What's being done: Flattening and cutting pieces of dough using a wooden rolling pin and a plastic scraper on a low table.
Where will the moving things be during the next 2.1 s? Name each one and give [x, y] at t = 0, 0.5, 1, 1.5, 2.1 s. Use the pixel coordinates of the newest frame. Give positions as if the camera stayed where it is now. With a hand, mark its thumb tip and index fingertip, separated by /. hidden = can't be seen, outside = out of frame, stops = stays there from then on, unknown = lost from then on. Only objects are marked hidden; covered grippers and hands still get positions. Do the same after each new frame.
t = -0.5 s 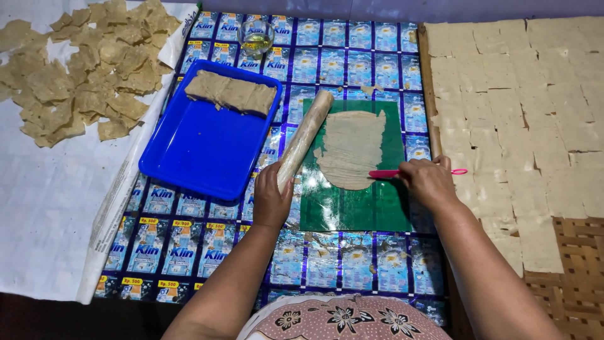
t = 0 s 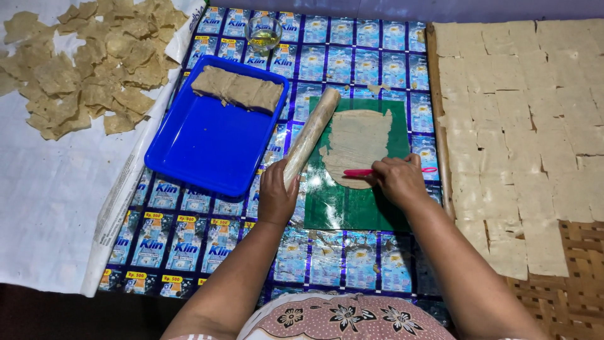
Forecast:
pink plastic scraper knife: [388, 172] [443, 145] [440, 134] [414, 129] [381, 126]
right hand: [368, 177]/[378, 176] [423, 145]/[428, 145] [423, 135]/[425, 134] [398, 131]/[404, 132] [362, 130]/[369, 130]

